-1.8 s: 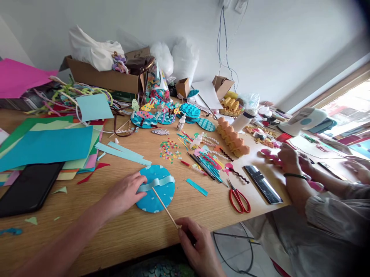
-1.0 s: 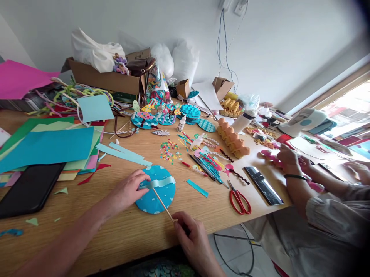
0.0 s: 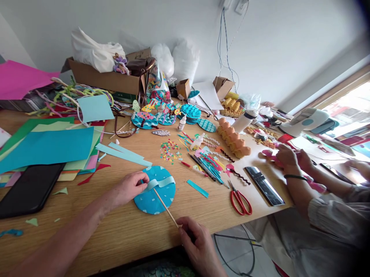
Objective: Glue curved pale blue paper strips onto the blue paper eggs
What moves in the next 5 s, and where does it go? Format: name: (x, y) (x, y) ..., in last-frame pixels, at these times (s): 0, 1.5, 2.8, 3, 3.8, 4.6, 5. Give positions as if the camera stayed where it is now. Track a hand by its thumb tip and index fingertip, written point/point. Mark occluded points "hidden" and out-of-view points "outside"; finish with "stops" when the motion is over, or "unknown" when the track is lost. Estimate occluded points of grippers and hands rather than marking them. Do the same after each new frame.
wooden skewer: (166, 208) (160, 204) (172, 200) (170, 199) (189, 168) (176, 159) (174, 164)
wavy pale blue paper strip: (157, 183) (160, 184) (161, 184) (161, 183) (164, 183) stops
left hand: (146, 185)/(146, 188) (145, 184)/(144, 188) (145, 184)/(151, 182) (151, 182)/(158, 180) (167, 175)/(170, 177) (168, 175)/(170, 177) (168, 179)/(172, 180)
right hand: (181, 228)/(175, 229) (175, 226)/(164, 218) (184, 221)/(173, 215) (184, 224)/(172, 215) (189, 185)/(186, 182) (179, 175)/(177, 177) (176, 178)/(174, 180)

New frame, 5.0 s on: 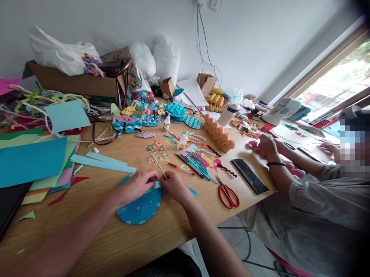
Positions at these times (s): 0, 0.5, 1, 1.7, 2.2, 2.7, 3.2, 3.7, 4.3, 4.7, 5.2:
wooden skewer: (160, 166) (160, 165) (173, 193) (166, 194) (165, 194) (164, 193) (164, 193) (166, 193) (164, 197) (154, 199) (156, 198)
wavy pale blue paper strip: (152, 187) (152, 188) (148, 188) (142, 191) (142, 191) (142, 191) (142, 191) (142, 191) (137, 193) (141, 189) (141, 190)
left hand: (153, 183)/(157, 184) (153, 183)/(159, 185) (151, 182)/(156, 183) (151, 182)/(155, 184) (151, 181)/(154, 185) (151, 181)/(154, 185) (151, 181)/(154, 184) (150, 181)/(154, 185) (148, 176)/(152, 177) (141, 185)/(145, 187) (140, 185)/(144, 187)
right hand: (163, 181)/(160, 184) (162, 178)/(162, 183) (183, 210)/(175, 199) (178, 214)/(169, 203) (179, 217)/(168, 203) (177, 222)/(167, 204) (176, 219)/(167, 204) (177, 217)/(167, 203) (176, 219)/(166, 207) (168, 225)/(157, 210) (171, 225)/(160, 209)

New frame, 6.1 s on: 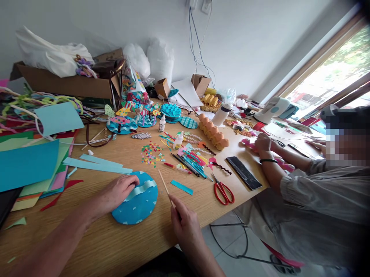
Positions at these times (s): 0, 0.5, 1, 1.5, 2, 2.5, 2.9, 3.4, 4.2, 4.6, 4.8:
wooden skewer: (166, 188) (161, 171) (151, 177) (154, 170) (155, 193) (149, 198) (145, 198) (136, 206) (137, 210) (136, 209) (137, 204)
left hand: (135, 183)/(138, 187) (123, 188)/(129, 189) (113, 194)/(121, 195) (112, 195)/(121, 193) (112, 195)/(121, 194) (113, 195)/(121, 193) (114, 194)/(120, 193) (113, 203)/(113, 204) (111, 202)/(113, 208) (113, 202)/(113, 209) (110, 202)/(112, 208)
right hand: (174, 207)/(167, 195) (164, 189)/(158, 186) (162, 193)/(156, 195) (162, 186)/(153, 183) (168, 220)/(158, 202) (164, 226)/(152, 208) (163, 226)/(150, 210) (153, 239)/(141, 217) (153, 244)/(140, 221) (153, 240)/(140, 220) (153, 238)/(140, 219)

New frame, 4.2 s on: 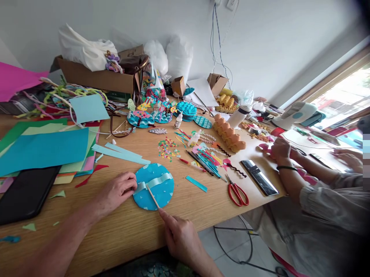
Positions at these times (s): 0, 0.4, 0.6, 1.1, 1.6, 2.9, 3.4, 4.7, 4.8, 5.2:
wooden skewer: (154, 199) (154, 198) (157, 193) (141, 200) (141, 201) (165, 192) (164, 191) (165, 191) (167, 189) (177, 186)
left hand: (134, 189)/(135, 194) (135, 188)/(135, 195) (133, 188)/(134, 194) (128, 188)/(133, 187) (126, 188)/(133, 185) (146, 186)/(150, 182) (136, 193)/(142, 180) stops
right hand: (169, 231)/(157, 210) (170, 228)/(158, 209) (172, 225)/(160, 207) (157, 232)/(145, 211) (157, 235)/(144, 214) (179, 220)/(168, 204) (177, 219)/(166, 202) (179, 218)/(167, 202) (182, 217)/(172, 202) (188, 210)/(179, 196)

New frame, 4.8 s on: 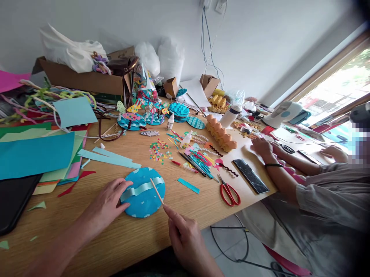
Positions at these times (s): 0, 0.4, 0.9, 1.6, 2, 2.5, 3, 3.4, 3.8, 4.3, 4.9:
wooden skewer: (158, 193) (168, 189) (168, 189) (196, 184) (195, 178) (202, 185) stops
left hand: (125, 199)/(132, 184) (125, 198)/(131, 185) (126, 198)/(132, 185) (124, 196)/(129, 185) (111, 196)/(117, 189) (115, 204)/(128, 200) (113, 200)/(126, 198) (112, 201)/(125, 202) (102, 186)/(101, 194) (102, 183)/(108, 187) (97, 178)/(102, 178)
right hand: (172, 222)/(162, 206) (180, 213)/(170, 199) (179, 212)/(169, 197) (208, 195)/(204, 195) (205, 184)/(201, 181) (162, 206)/(154, 208) (163, 205)/(156, 207) (167, 203)/(159, 204) (153, 173)/(147, 174) (135, 165)/(134, 163) (132, 153)/(130, 155)

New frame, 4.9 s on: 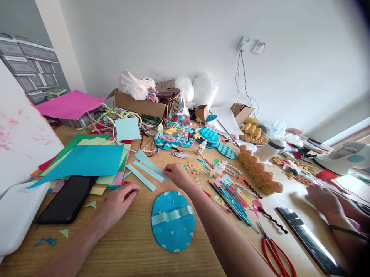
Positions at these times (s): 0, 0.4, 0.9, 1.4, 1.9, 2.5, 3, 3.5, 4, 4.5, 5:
blue dotted paper egg: (173, 221) (173, 221) (173, 221) (173, 221) (175, 221) (179, 209) stops
long pale blue paper strip: (148, 162) (151, 166) (154, 177) (170, 226) (157, 241) (164, 208) (187, 239) (176, 228) (197, 229) (187, 230) (206, 235)
left hand: (137, 192)/(140, 193) (136, 187)/(140, 186) (139, 182)/(141, 162) (139, 229)/(158, 217) (145, 236)/(149, 224) (155, 208)/(156, 199) (174, 235)/(187, 221) (155, 230)/(161, 228) (173, 223)/(172, 226) (173, 220)/(172, 223) (170, 228)/(177, 230)
right hand: (166, 173)/(163, 174) (167, 171)/(163, 174) (172, 178)/(165, 182) (203, 225)/(199, 229) (210, 239)/(200, 227) (206, 232)/(199, 221) (190, 248)/(188, 216) (200, 228)/(187, 218) (237, 269)/(232, 252) outside/(188, 264) (220, 254)/(214, 238)

